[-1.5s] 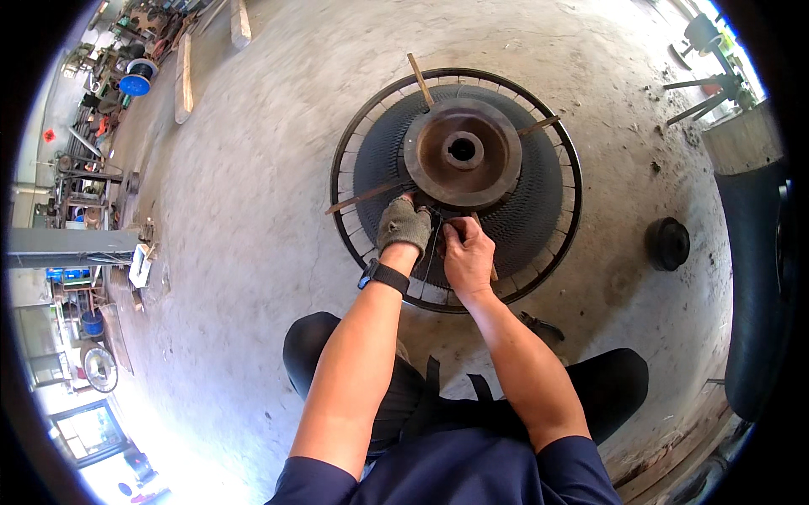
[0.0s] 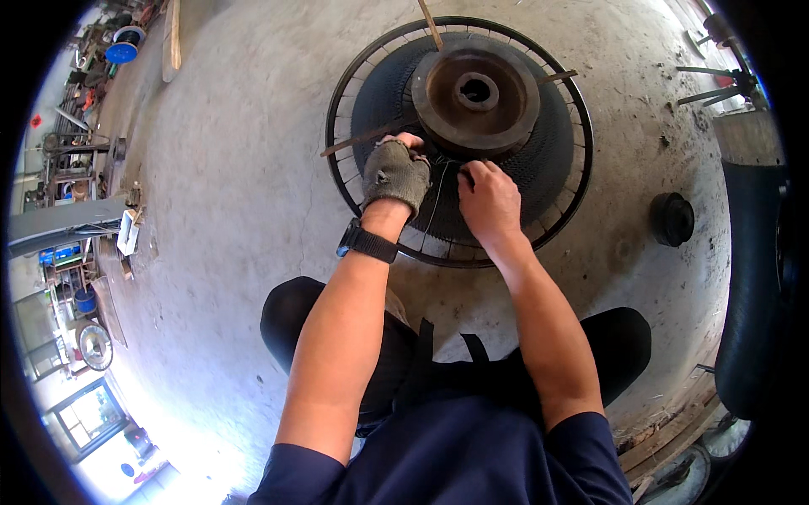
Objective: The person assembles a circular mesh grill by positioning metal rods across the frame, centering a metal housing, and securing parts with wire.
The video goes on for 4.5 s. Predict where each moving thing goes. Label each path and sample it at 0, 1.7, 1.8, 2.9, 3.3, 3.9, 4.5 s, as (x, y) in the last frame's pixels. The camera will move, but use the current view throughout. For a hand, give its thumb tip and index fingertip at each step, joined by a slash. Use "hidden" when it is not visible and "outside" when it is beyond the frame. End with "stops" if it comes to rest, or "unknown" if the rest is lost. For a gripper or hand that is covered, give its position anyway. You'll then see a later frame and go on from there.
thin hooked wire: (437, 196) (451, 196) (451, 196) (451, 196) (451, 196) (497, 184) (476, 206)
spoked bicycle wheel frame: (459, 143) (464, 141) (463, 139) (480, 145) (480, 145) (458, 139) (452, 139)
left hand: (419, 156)/(416, 143) (408, 99)/(391, 87) (409, 100)/(390, 87) (459, 107)/(447, 96) (532, 258)/(524, 243) (519, 236)/(514, 233) (538, 241)/(537, 240)
right hand: (465, 176)/(470, 173) (580, 188)/(584, 194) (578, 188)/(582, 195) (579, 233)/(582, 239) (561, 236)/(564, 242) (518, 168)/(504, 153) (503, 186)/(483, 171)

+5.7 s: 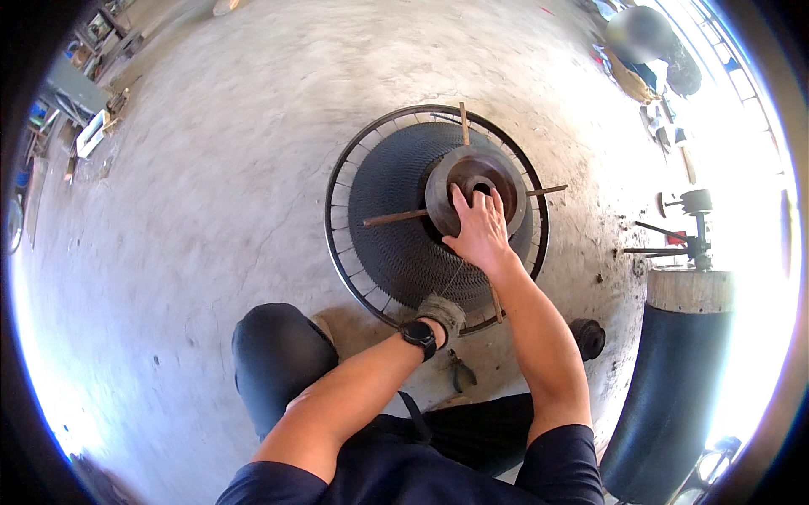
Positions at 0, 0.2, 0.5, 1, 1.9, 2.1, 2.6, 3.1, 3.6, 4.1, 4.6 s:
round rusty metal pulley housing: (477, 192) (483, 192) (503, 209) (544, 362) (499, 389) (500, 390) (503, 390) (504, 391) (507, 391) stops
left hand: (451, 322)/(447, 320) (432, 328)/(431, 322) (446, 300)/(443, 293) (439, 243)/(433, 237) (394, 206)/(395, 197) (391, 203)/(392, 195) (398, 204)/(398, 197) (399, 208)/(398, 201) (411, 230)/(409, 226) (456, 244)/(454, 237) (440, 405)/(444, 401)
right hand: (451, 238)/(458, 183) (460, 236)/(464, 180) (502, 236)/(516, 173) (528, 373)/(549, 339) (484, 393)/(494, 382) (486, 392)/(495, 383) (493, 390)/(498, 383) (479, 392)/(499, 383) (481, 393)/(498, 383) (518, 305)/(514, 291) (458, 253)/(456, 256)

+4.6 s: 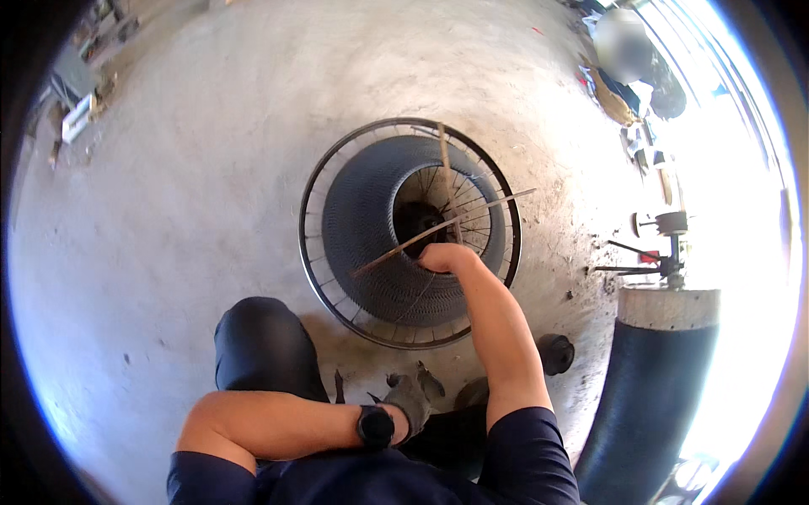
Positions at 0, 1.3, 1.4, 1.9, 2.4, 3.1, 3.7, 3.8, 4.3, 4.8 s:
right hand: (430, 266)/(428, 269) (440, 281)/(436, 279) (433, 281)/(430, 282) (443, 279)/(442, 280) (440, 278)/(439, 281) (434, 270)/(431, 275) (451, 265)/(444, 259) (453, 267)/(445, 261) (445, 274)/(448, 278) (446, 274)/(445, 276)

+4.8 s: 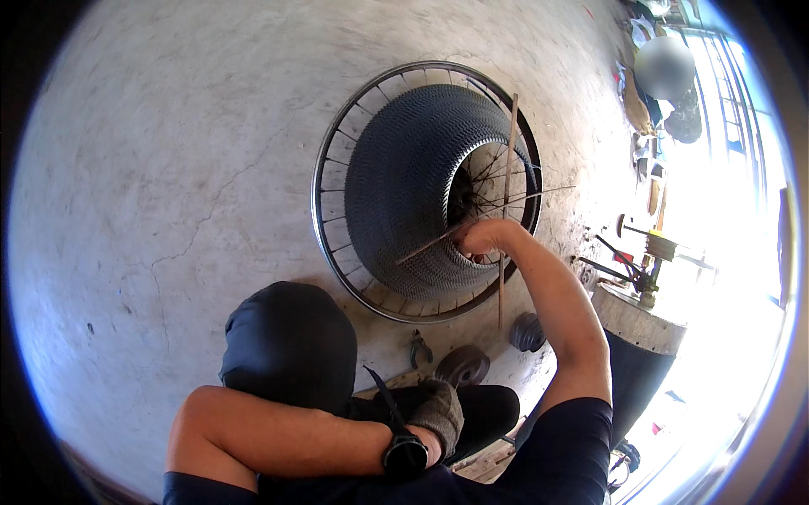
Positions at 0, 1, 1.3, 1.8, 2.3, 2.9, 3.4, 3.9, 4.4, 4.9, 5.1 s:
right hand: (469, 254)/(463, 252) (482, 253)/(477, 246) (474, 241)/(476, 236) (461, 241)/(456, 232) (479, 259)/(482, 249) (482, 241)/(479, 232) (470, 253)/(477, 240) (477, 260)/(483, 257) (480, 249)/(484, 248) (485, 248)/(488, 247) (472, 253)/(475, 251)

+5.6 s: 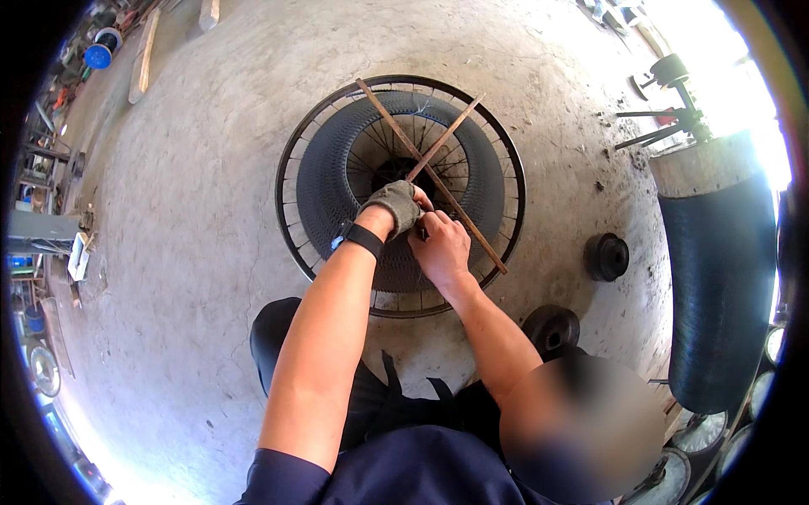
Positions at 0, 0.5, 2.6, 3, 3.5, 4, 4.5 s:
thin hooked wire: (418, 259) (421, 257) hidden (382, 276) (379, 272) (394, 263) (391, 272)
left hand: (421, 216)/(426, 210) (414, 206)/(413, 202) (363, 291)/(361, 283) (344, 278)/(339, 271) (361, 291)/(358, 293) (427, 320)/(431, 319) (433, 326)/(433, 316)
right hand: (417, 231)/(423, 224) (433, 220)/(439, 223) (416, 307)/(415, 305) (417, 306)/(414, 303) (415, 300)/(419, 298) (427, 302)/(428, 302) (429, 304)/(431, 303)

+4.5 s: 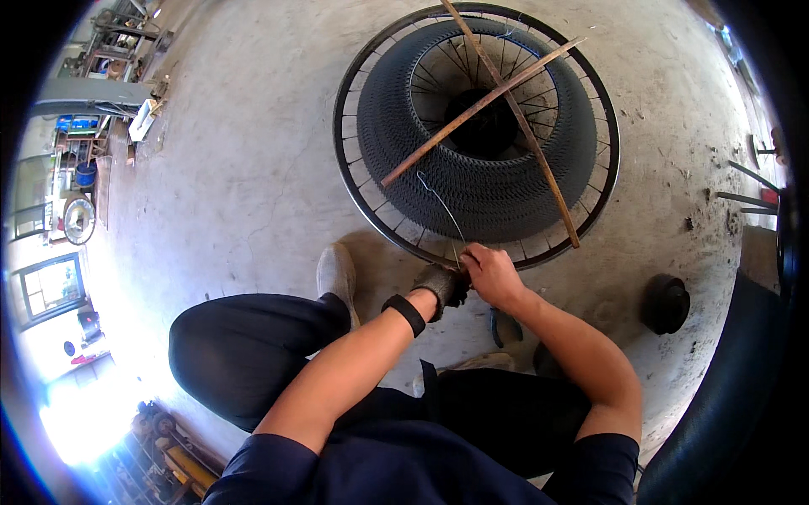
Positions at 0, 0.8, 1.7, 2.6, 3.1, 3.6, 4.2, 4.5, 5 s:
flat rusty metal rod: (521, 117) (521, 117) (521, 117) (521, 117) (518, 99) (518, 86) (520, 90) (530, 98) (513, 100)
flat rusty metal rod: (478, 106) (478, 106) (478, 106) (478, 106) (478, 106) (478, 106) (478, 106) (499, 103) (515, 108)
thin hooked wire: (446, 208) (605, 272) hidden hidden hidden hidden hidden hidden hidden
left hand: (467, 287)/(472, 276) (510, 351)/(512, 356) (493, 313)/(489, 309) (447, 353)/(458, 340) (462, 270)/(463, 259) (477, 332)/(480, 327) (452, 134)/(448, 121) (411, 127)/(399, 107) (414, 133)/(413, 130)
right hand: (469, 257)/(472, 258) (600, 339)/(587, 336) (508, 401)/(504, 400) (605, 308)/(607, 315) (574, 200)/(582, 190) (512, 114)/(509, 108) (545, 155)/(560, 149) (558, 185)/(565, 194) (556, 188)/(557, 190)

